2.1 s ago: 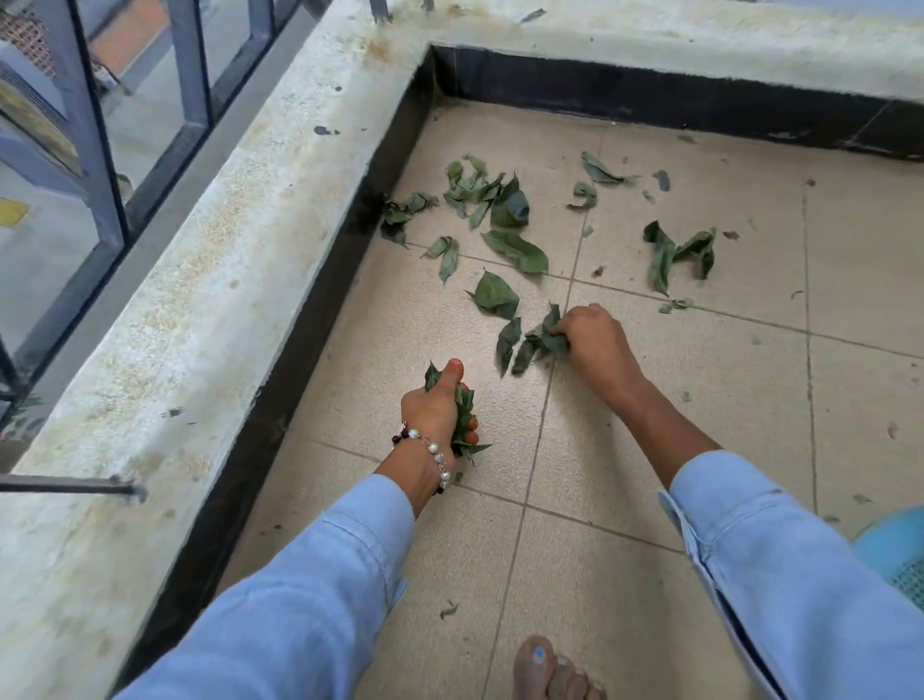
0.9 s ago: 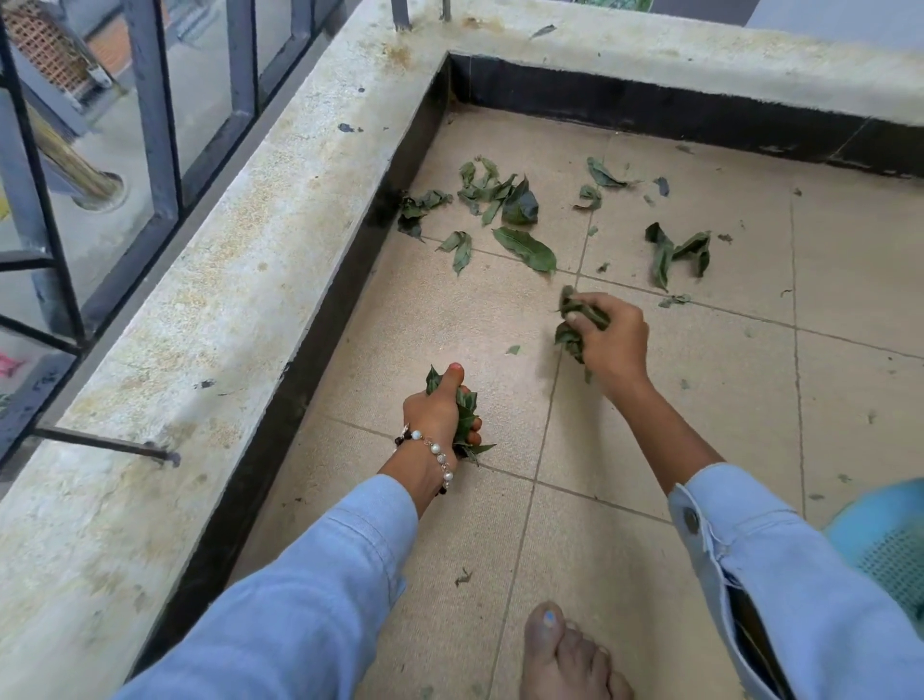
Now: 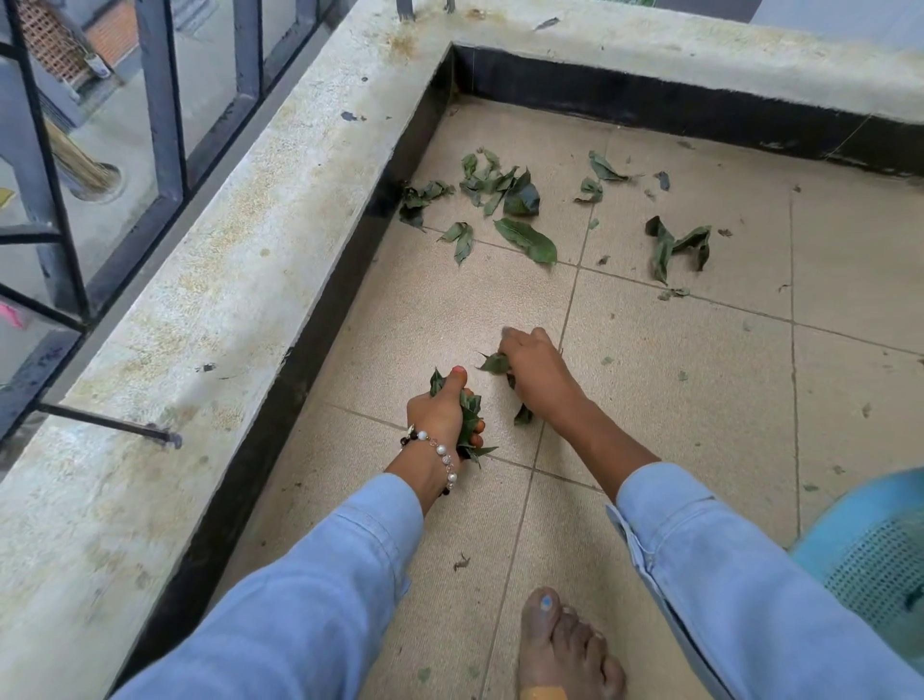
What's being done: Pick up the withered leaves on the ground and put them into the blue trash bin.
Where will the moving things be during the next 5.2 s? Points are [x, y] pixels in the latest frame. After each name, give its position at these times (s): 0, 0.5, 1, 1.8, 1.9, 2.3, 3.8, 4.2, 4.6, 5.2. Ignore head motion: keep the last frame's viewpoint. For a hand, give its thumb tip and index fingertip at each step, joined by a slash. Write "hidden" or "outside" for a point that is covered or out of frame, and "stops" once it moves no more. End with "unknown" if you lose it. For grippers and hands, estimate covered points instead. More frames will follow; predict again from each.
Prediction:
bunch of withered green leaves: [466, 417] [516, 419] outside hidden hidden hidden outside outside outside hidden
small clump of green leaves: [507, 378] [582, 345] outside hidden hidden hidden outside hidden hidden hidden
left hand: [464, 369]/[470, 396] [493, 370]/[507, 392] [849, 67]/outside unknown
right hand: [522, 362]/[503, 348] [557, 348]/[561, 325] outside unknown

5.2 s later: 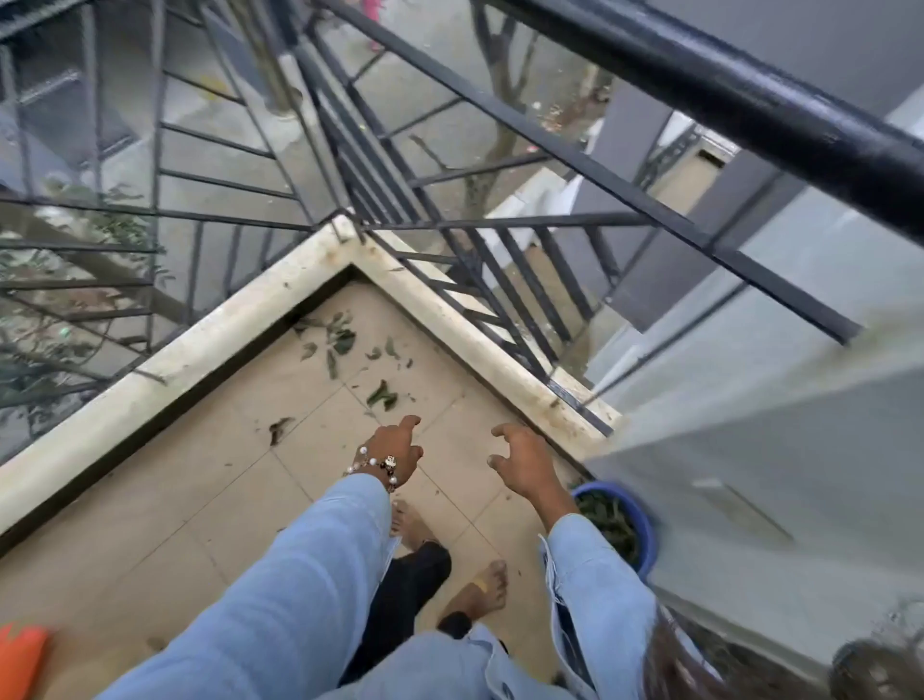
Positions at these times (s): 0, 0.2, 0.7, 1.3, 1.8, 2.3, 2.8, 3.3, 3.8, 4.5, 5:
handful of withered green leaves: [279, 429] [279, 429] [279, 429] [279, 429] [279, 429] [273, 429] [258, 351] [265, 345] [271, 352] [288, 336] [290, 335]
left hand: [410, 445]/[409, 415] [341, 427]/[338, 401] [208, 397]/[206, 377] [146, 369]/[151, 362] [167, 382]/[177, 379] [229, 415]/[235, 417] [259, 343]/[263, 346] [269, 326]/[276, 335] [277, 333]/[282, 342] [293, 319]/[298, 327] [297, 317]/[302, 325]
right hand: [482, 457]/[487, 432] [418, 422]/[423, 400] [292, 370]/[292, 358] [227, 332]/[230, 333] [216, 398]/[222, 400] [270, 428]/[273, 425] [252, 350]/[249, 350] [293, 330]/[300, 321] [303, 357]/[302, 354] [327, 336]/[325, 329] [331, 324]/[332, 312]

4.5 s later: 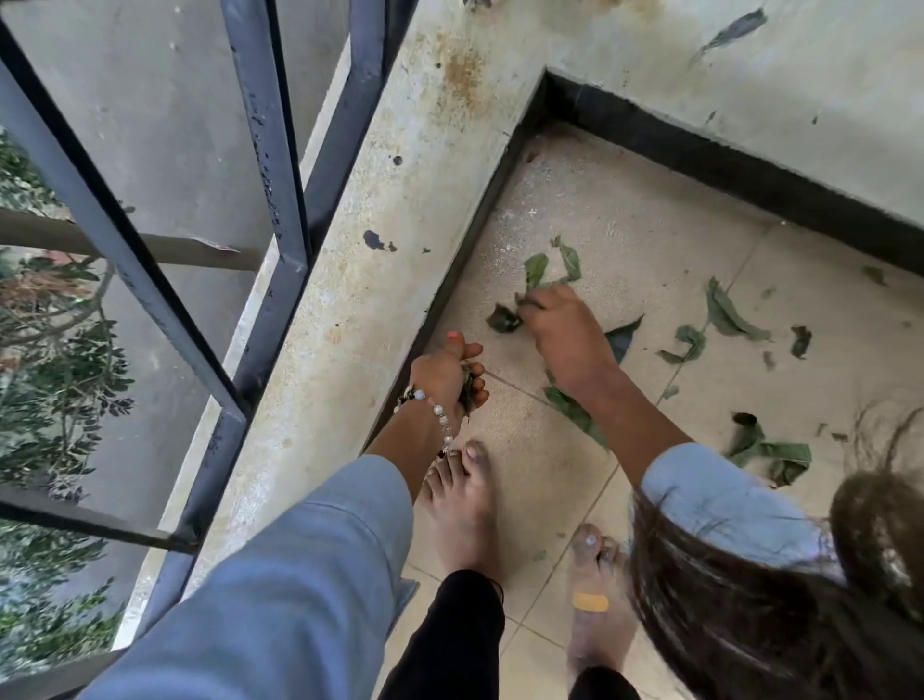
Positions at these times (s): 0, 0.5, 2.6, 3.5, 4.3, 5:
handful of withered green leaves: [468, 388] [467, 379] [482, 416] [684, 448] [641, 348] [644, 379]
left hand: [456, 334]/[486, 355] [458, 321]/[488, 343] [482, 358]/[491, 376] [690, 381]/[729, 457] [641, 312]/[669, 306] [660, 355]/[660, 346]
right hand: [553, 339]/[535, 318] [546, 300]/[529, 260] [611, 380]/[609, 364] [706, 470]/[665, 429] [732, 329]/[782, 298] [823, 443]/[829, 432]

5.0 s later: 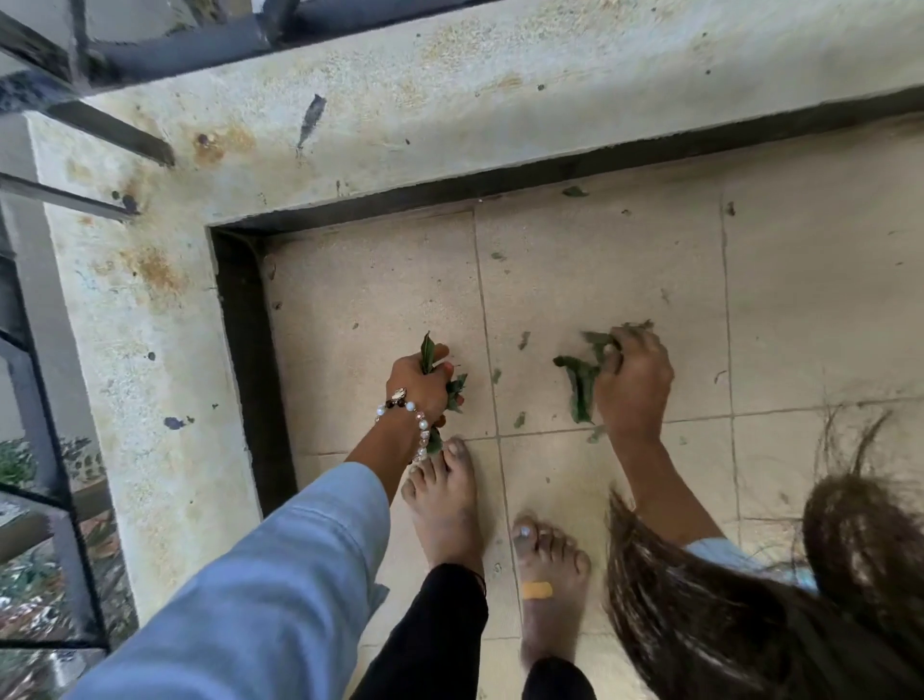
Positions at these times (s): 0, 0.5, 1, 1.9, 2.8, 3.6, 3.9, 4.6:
handful of withered green leaves: [445, 387] [475, 396] [463, 396] [474, 425] outside hidden hidden outside
cluster of curled green leaves: [588, 372] [592, 357] [532, 338] [562, 398] outside hidden outside outside
left hand: [441, 362]/[446, 351] [477, 370]/[480, 362] [463, 369]/[464, 372] [474, 399]/[485, 399] outside unknown
right hand: [608, 347]/[615, 331] [626, 363]/[621, 343] [558, 353]/[553, 335] [584, 430]/[578, 390] outside unknown

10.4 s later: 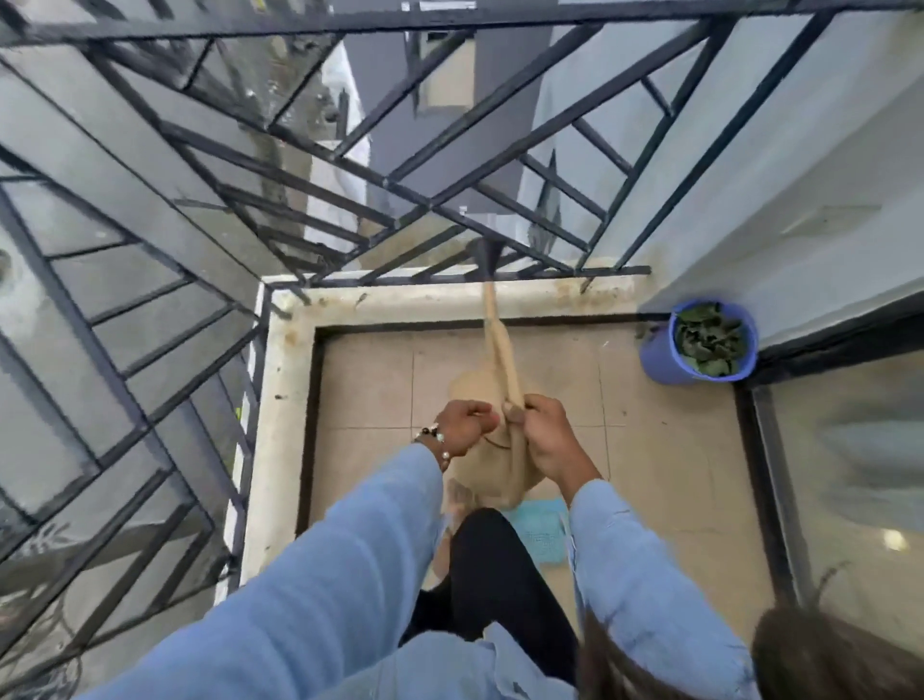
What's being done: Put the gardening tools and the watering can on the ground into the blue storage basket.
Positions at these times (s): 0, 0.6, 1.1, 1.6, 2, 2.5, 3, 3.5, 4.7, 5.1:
beige watering can with black nozzle: [492, 433] [527, 351] [507, 338] [505, 342] [505, 342] [505, 342] [505, 342] hidden hidden hidden
left hand: [496, 420]/[495, 412] [520, 351]/[524, 345] [490, 339]/[495, 329] [480, 328]/[488, 321] [528, 314]/[532, 311] [614, 482]/[628, 481] outside outside outside outside
right hand: [502, 409]/[499, 411] [574, 326]/[576, 325] [535, 323]/[537, 321] [546, 328]/[547, 327] [586, 348]/[585, 340] [639, 614]/[637, 597] outside outside outside outside

